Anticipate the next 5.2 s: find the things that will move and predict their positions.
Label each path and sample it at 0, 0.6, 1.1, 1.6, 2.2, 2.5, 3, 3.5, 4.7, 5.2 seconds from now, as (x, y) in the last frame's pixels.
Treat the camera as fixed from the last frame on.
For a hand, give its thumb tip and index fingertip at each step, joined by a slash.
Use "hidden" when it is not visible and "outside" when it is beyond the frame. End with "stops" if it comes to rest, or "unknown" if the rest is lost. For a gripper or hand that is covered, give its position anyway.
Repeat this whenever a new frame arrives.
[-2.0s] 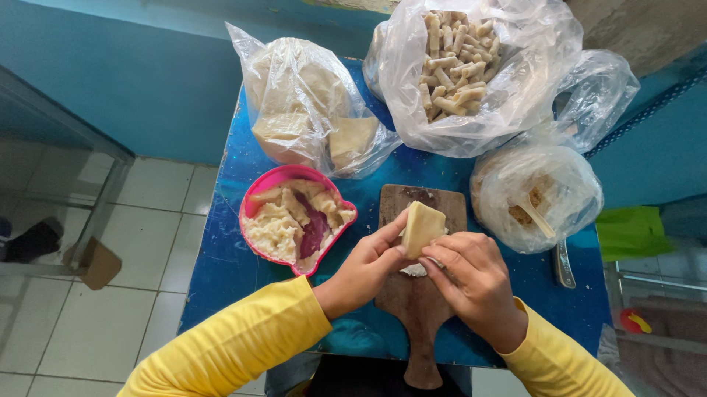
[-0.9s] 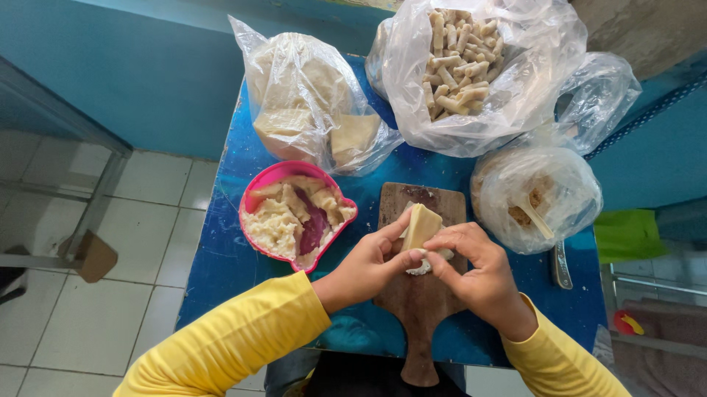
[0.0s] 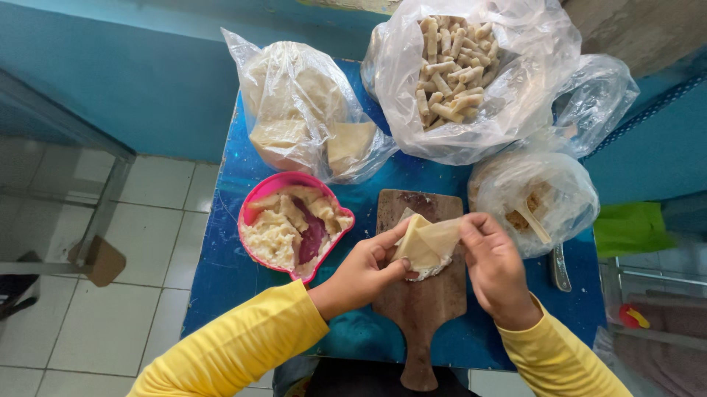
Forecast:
stack of pale pastry wrappers: (418, 244) (395, 214) (395, 214) (402, 218) (415, 237) (420, 236) (414, 302) (372, 281) (372, 283) (377, 291)
thin pastry wrapper sheet: (440, 236) (414, 251) (414, 250) (415, 252) (415, 252) (415, 252) (415, 252) hidden hidden hidden
thin pastry wrapper sheet: hidden hidden hidden hidden hidden hidden (447, 282) (426, 261) (412, 268) (412, 268)
left hand: (408, 265)/(417, 219) (381, 240)/(377, 190) (383, 238)/(379, 191) (391, 244)/(391, 195) (404, 261)/(410, 212) (414, 270)/(412, 212) (395, 320)/(406, 272) (355, 303)/(357, 255) (359, 308)/(359, 256) (353, 312)/(364, 263)
right hand: (468, 226)/(459, 224) (437, 256)/(440, 248) (407, 280)/(408, 267) (398, 294)/(403, 274) (424, 263)/(413, 234) (420, 269)/(414, 249) (469, 264)/(451, 264) (418, 268)/(418, 251) (376, 321)/(369, 302) (482, 258)/(464, 256)

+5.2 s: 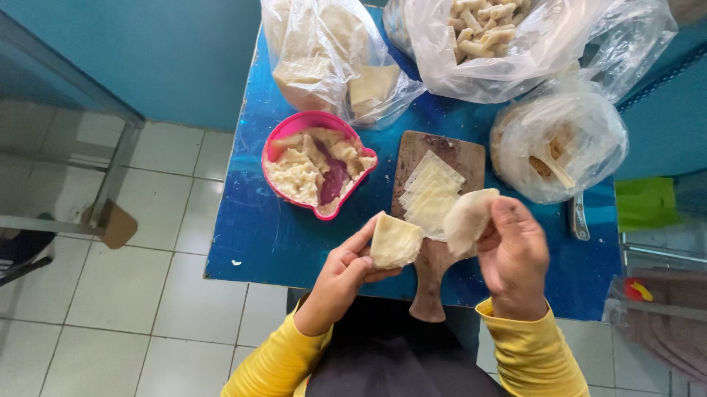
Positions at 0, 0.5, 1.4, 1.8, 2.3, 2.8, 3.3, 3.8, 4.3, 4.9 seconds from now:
thin pastry wrapper sheet: (468, 219) (439, 214) (437, 214) (437, 214) (437, 214) hidden hidden hidden hidden hidden
thin pastry wrapper sheet: hidden hidden hidden (412, 234) (483, 210) (441, 224) (438, 217) stops
left hand: (370, 261)/(381, 215) (367, 257)/(375, 213) (385, 265)/(383, 210) (386, 268)/(391, 214) (373, 266)/(385, 220) (370, 264)/(378, 217) (382, 265)/(381, 214) (383, 272)/(385, 213) (379, 263)/(385, 214) (393, 267)/(396, 217)
right hand: (503, 206)/(484, 205) (432, 236)/(434, 222) (396, 262)/(396, 248) (436, 224)/(430, 222) (518, 207)/(510, 202) (428, 243)/(432, 228) (412, 265)/(410, 249) (405, 269)/(397, 251) (408, 276)/(396, 253) (420, 243)/(416, 239)

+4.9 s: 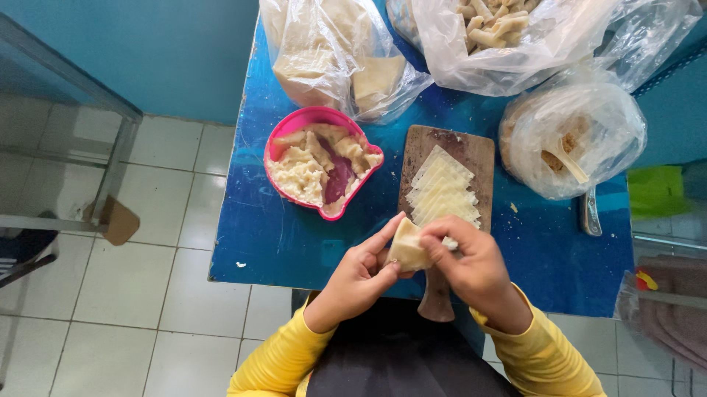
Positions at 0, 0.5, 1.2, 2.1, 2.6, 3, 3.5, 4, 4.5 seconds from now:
stack of pale pastry wrappers: (408, 247) (403, 244) (396, 239) (405, 234) (409, 237) (408, 248) (397, 238) (382, 248) (347, 76)
thin pastry wrapper sheet: hidden (495, 201) (446, 236) (447, 228) (447, 228) (447, 228) hidden hidden hidden
thin pastry wrapper sheet: hidden hidden hidden hidden hidden (482, 219) (448, 239) (446, 252) (446, 252)
left hand: (400, 265)/(402, 212) (388, 262)/(394, 221) (381, 259)/(385, 216) (393, 260)/(395, 215) (396, 260)/(399, 216) (393, 261)/(401, 221) (382, 254)/(385, 214) (367, 247)/(372, 230) (337, 67)/(336, 43)
right hand: (427, 239)/(423, 235) (506, 208)/(506, 192) (438, 266)/(444, 248) (405, 269)/(404, 253) (410, 264)/(412, 249) (510, 218)/(504, 214) (440, 258)/(444, 248) (426, 285)/(434, 262) (465, 269)/(470, 258)

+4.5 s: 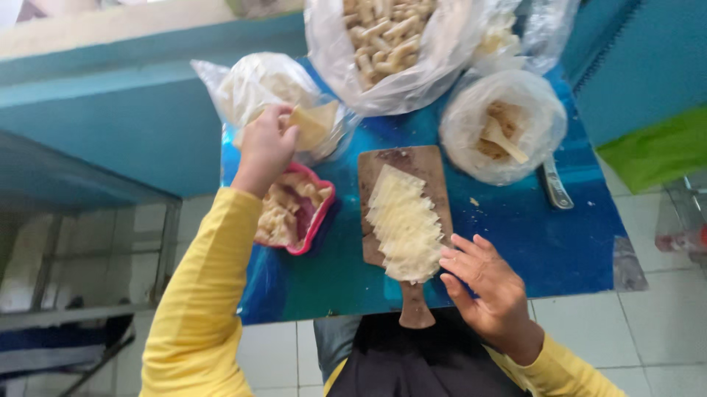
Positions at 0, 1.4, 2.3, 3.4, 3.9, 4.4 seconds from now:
left hand: (297, 124)/(292, 105) (352, 256)/(256, 228) (347, 248)/(247, 234) (406, 265)/(387, 227) stops
right hand: (445, 272)/(444, 260) (370, 240)/(326, 208) (350, 225)/(323, 200) (448, 250)/(406, 237) (448, 245)/(402, 242) (436, 210)/(393, 203)

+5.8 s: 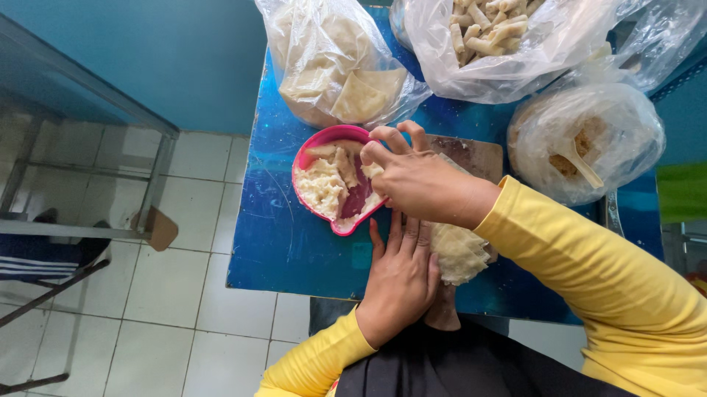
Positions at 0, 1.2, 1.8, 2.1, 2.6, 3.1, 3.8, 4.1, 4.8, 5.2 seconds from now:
left hand: (435, 258)/(421, 213) (435, 258)/(422, 209) (433, 257)/(420, 213) (434, 257)/(422, 210) (434, 257)/(419, 211) (435, 257)/(422, 217) (435, 256)/(428, 231) (434, 255)/(422, 218) (433, 256)/(419, 212) (427, 257)/(416, 214)
right hand: (390, 194)/(389, 188) (395, 203)/(369, 189) (416, 197)/(400, 187) (411, 190)/(390, 186) (368, 187)/(365, 175) (367, 205)/(359, 178) (352, 205)/(347, 197) (357, 202)/(358, 198) (477, 213)/(445, 193) (478, 215)/(449, 192)

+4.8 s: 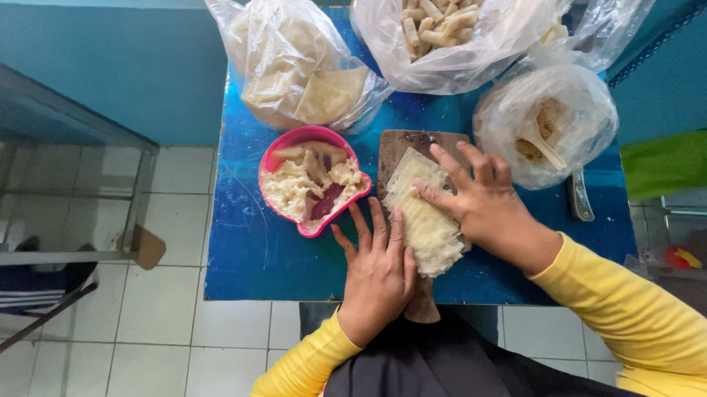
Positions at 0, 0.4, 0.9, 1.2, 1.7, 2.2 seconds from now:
right hand: (452, 204)/(419, 187) (453, 206)/(422, 185) (440, 175)/(412, 148) (436, 183)/(404, 160) (456, 178)/(420, 148) (448, 161)/(417, 134)

